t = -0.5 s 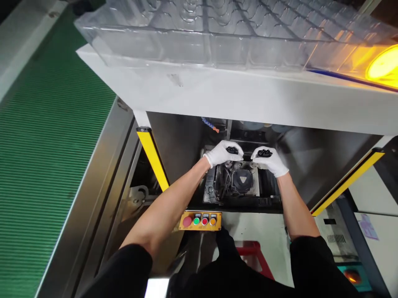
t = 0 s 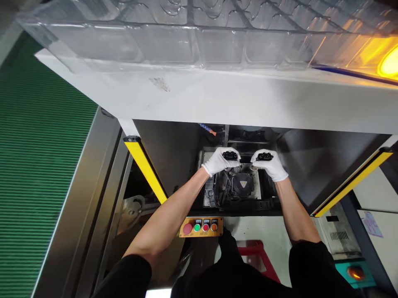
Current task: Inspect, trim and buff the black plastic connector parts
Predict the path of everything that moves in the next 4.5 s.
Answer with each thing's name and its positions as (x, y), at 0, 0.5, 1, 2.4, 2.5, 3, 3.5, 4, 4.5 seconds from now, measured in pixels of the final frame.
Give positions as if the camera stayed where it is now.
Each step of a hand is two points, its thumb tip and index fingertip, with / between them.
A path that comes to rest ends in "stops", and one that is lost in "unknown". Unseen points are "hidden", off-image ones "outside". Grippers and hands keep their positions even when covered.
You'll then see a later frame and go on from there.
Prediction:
black plastic connector: hidden hidden hidden outside outside outside outside (228, 148) (231, 153)
black plastic connector: outside outside outside outside outside outside (231, 258) (266, 147) (269, 153)
black plastic connector: (230, 156) (231, 155) (228, 140) outside stops
left hand: (244, 166)/(239, 160) (243, 165)/(239, 160) (247, 154)/(240, 146) outside outside outside outside/(164, 294) (246, 150)/(238, 151) (244, 158)/(239, 158)
right hand: (252, 163)/(254, 160) (252, 163)/(254, 160) (254, 158)/(257, 156) outside outside outside (211, 267)/(216, 269) (254, 150)/(258, 153) (256, 156)/(260, 156)

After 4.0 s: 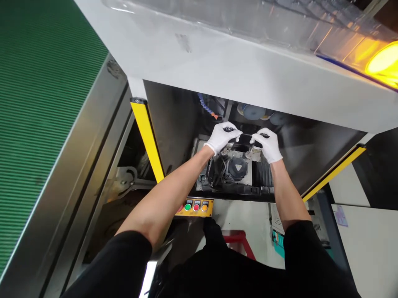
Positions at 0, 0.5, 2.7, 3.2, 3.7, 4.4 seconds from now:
air blow gun with thin nozzle: hidden hidden hidden hidden (174, 250) outside
left hand: (246, 133)/(238, 135) (243, 141)/(237, 141) outside outside outside outside
right hand: (252, 136)/(255, 139) (253, 142)/(257, 143) (193, 220)/(195, 197) unknown

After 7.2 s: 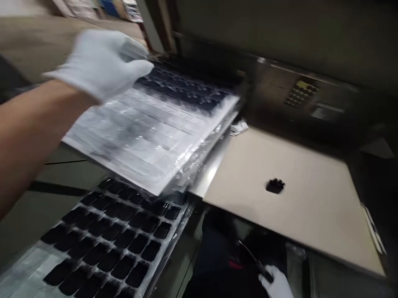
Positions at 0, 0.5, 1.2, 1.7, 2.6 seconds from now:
black plastic connector: (275, 186) (275, 184) (233, 266) (229, 264) (226, 274)
air blow gun with thin nozzle: (264, 272) outside outside outside outside
left hand: (155, 75)/(147, 61) (280, 193)/(280, 182) (240, 279)/(232, 261) (226, 279)/(233, 264) (231, 294)/(228, 265)
right hand: (261, 272)/(262, 271) outside outside outside outside

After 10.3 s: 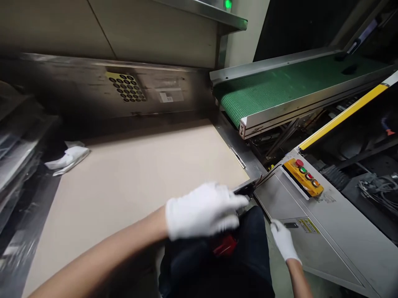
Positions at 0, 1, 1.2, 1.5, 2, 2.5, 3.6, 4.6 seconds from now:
silver utility knife: (238, 157) (236, 154) (246, 152) (259, 168) (268, 170) (261, 181) (250, 178) (249, 179)
left hand: (229, 221)/(237, 209) (209, 162)/(210, 162) stops

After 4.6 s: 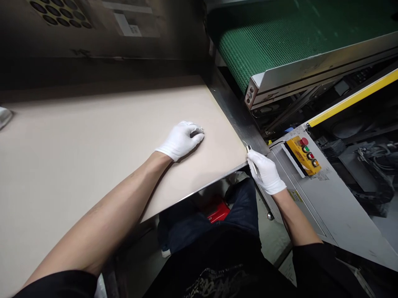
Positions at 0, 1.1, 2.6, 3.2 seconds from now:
silver utility knife: (252, 159) (236, 136) (206, 82) (241, 137)
right hand: (248, 160)/(243, 157) (233, 136)/(228, 137) (203, 81)/(200, 79) (235, 135)/(233, 133)

